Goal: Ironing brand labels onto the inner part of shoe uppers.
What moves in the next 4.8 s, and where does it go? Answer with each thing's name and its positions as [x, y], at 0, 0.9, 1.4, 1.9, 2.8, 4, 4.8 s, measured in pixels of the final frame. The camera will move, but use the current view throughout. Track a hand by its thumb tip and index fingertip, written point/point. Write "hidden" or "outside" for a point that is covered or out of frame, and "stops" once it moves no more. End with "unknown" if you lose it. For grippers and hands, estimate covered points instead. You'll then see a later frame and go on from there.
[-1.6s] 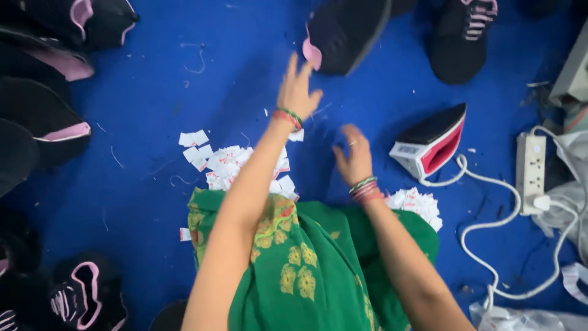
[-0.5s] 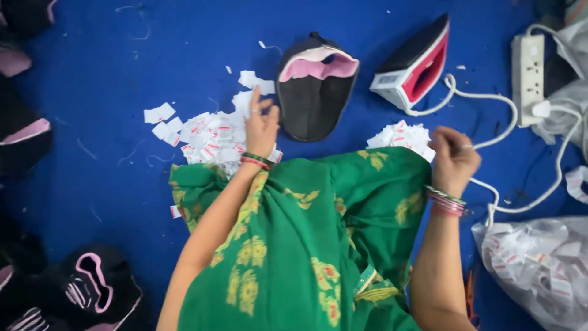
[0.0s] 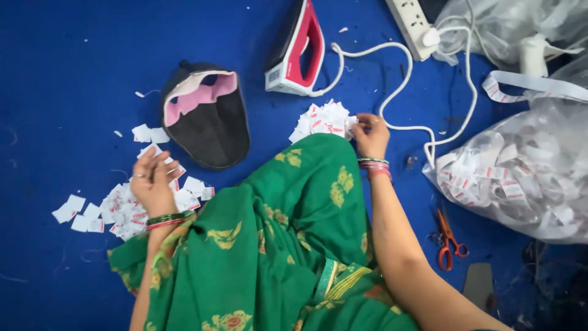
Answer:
unlaced black shoe upper with pink lining: [206, 115] [206, 115] [206, 115] [211, 117] [207, 123] [212, 107] [229, 109]
small white brand label: [352, 122] [349, 124] [228, 151] hidden hidden hidden hidden
left hand: [162, 164]/[155, 150] [189, 152]/[190, 142] [235, 152]/[239, 146] [187, 116]/[190, 106] [164, 154]/[170, 141] [237, 147]/[220, 109] [210, 123]/[212, 102]
right hand: [353, 127]/[359, 118] [352, 130]/[355, 128] [242, 165]/[241, 161] [213, 132]/[202, 112] [203, 89]/[198, 82] [204, 88]/[198, 82] [257, 111]/[259, 103]

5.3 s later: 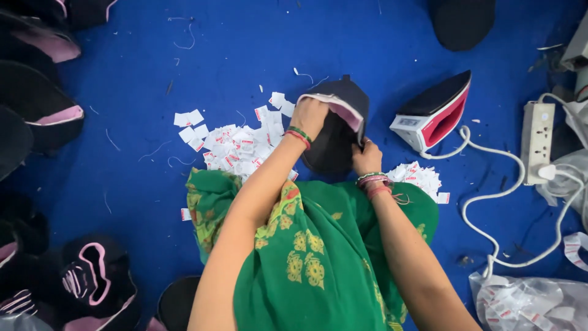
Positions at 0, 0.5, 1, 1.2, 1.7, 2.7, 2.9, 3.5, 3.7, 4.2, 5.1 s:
unlaced black shoe upper with pink lining: [334, 124] [333, 121] [332, 123] [332, 123] [338, 115] [335, 115] [333, 116] [336, 107] [332, 108] [329, 111] [321, 113]
left hand: [327, 107]/[328, 104] [320, 119]/[333, 108] [328, 110]/[333, 105] [328, 111]/[336, 106] [323, 134]/[329, 119] [280, 117]/[296, 104] [297, 124]/[286, 86] [300, 115]/[305, 86] [299, 115]/[304, 87] [296, 114]/[304, 90] [288, 119]/[294, 112]
right hand: [354, 143]/[358, 139] [358, 139]/[368, 122] [346, 128]/[347, 106] [344, 133]/[341, 108] [336, 132]/[340, 107] [368, 140]/[361, 116] [365, 141]/[361, 119] [364, 136]/[363, 118] [361, 134]/[361, 120] [357, 135]/[361, 125] [368, 125]/[358, 110]

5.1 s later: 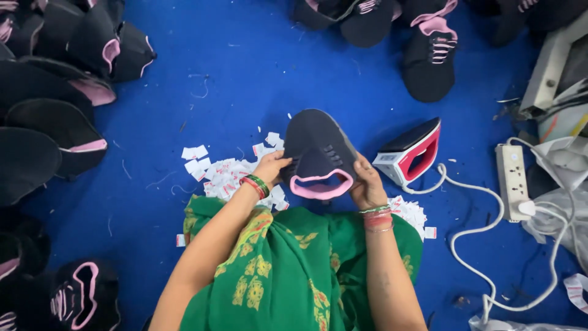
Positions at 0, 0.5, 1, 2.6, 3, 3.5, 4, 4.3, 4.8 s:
unlaced black shoe upper with pink lining: [318, 154] [316, 153] [326, 165] hidden hidden hidden hidden hidden hidden
right hand: [358, 163]/[350, 150] [351, 170]/[350, 155] [360, 163]/[348, 152] outside [418, 198]/[390, 187] [380, 197]/[384, 187] [376, 183]/[380, 172] [382, 174]/[388, 165] [391, 160]/[400, 152]

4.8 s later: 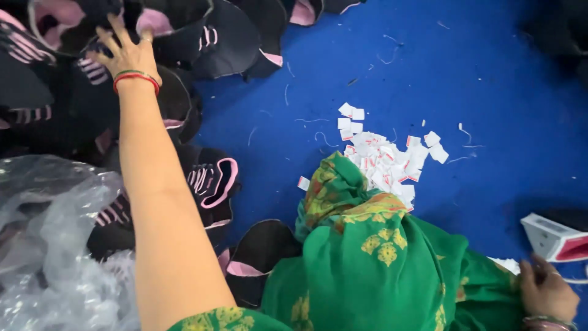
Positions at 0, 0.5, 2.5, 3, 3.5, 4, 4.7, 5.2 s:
black shoe upper with pink lining: hidden hidden [386, 101] [386, 101] [391, 122] [394, 124] [474, 210] [462, 213]
black shoe upper with wide pink lining: hidden hidden [225, 81] [303, 150] stops
left hand: [154, 66]/[148, 27] [269, 137]/[268, 133] [234, 141]/[228, 133] [234, 100]/[218, 70] [390, 124]/[401, 101] [403, 110]/[406, 93] [450, 222]/[443, 194] [437, 233]/[429, 213]
right hand: [522, 263]/[537, 263] [517, 265]/[531, 266] [521, 255]/[524, 253] [513, 256]/[521, 257] [491, 243]/[489, 235] [488, 245]/[482, 238] [486, 227]/[528, 219] [489, 217]/[497, 207]

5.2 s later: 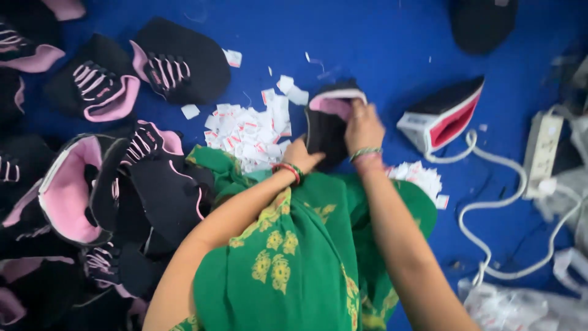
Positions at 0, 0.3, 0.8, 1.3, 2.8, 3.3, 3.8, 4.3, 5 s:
red and white electric iron: [444, 116] [444, 116] [444, 116] [444, 116] [444, 116] [444, 116] [444, 116] [444, 116] [459, 102]
black shoe upper with pink lining: [332, 124] [335, 119] [337, 118] [339, 121] [343, 109] [344, 109] [350, 105] [346, 103] [349, 100]
small white brand label: [233, 58] [233, 58] hidden hidden [347, 98] [347, 98] [350, 94] stops
left hand: [324, 153]/[312, 137] [286, 110]/[286, 103] [241, 52]/[242, 49] [242, 47]/[243, 46] [341, 89]/[343, 89] [268, 59]/[269, 48] [325, 124]/[341, 94] [324, 116]/[342, 91] [325, 111]/[343, 86]
right hand: [353, 116]/[356, 102] [334, 122]/[334, 105] [333, 116]/[333, 100] [336, 118]/[337, 103] [343, 116]/[352, 100] [347, 115]/[349, 97] [352, 112]/[351, 95] [359, 103]/[357, 89] [467, 113]/[488, 107]

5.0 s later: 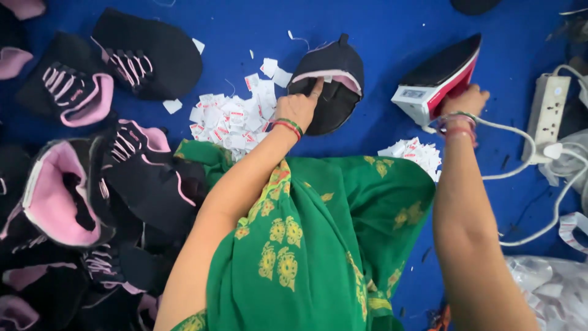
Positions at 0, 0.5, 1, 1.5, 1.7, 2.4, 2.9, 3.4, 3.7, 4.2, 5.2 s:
red and white electric iron: [439, 83] [410, 106] [373, 87] [366, 104] [350, 99] [362, 105] [344, 99] [350, 93] [338, 95] [338, 93] [461, 78]
black shoe upper with pink lining: [328, 87] [330, 79] [334, 71] [332, 76] [333, 76] [331, 75] [330, 69] [329, 69] [330, 67] [329, 69] hidden
small white brand label: [328, 79] [332, 70] [329, 65] [331, 69] [329, 68] [321, 63] [321, 63] [321, 63] hidden hidden hidden
left hand: [304, 100]/[321, 73] [311, 91]/[326, 66] [311, 88]/[323, 66] [308, 95]/[323, 66] [308, 95]/[323, 68] [301, 86]/[307, 58] [302, 79]/[309, 54] [299, 83]/[307, 53] [302, 84]/[309, 56] [300, 88]/[309, 53] outside
right hand: [447, 93]/[467, 86] [405, 95]/[409, 67] [336, 83]/[344, 59] [345, 92]/[353, 72] [339, 80]/[347, 56] [342, 97]/[342, 71] [333, 87]/[338, 60] [338, 76]/[348, 53] [331, 74]/[342, 50] [330, 84]/[334, 58] [516, 58]/[493, 69]

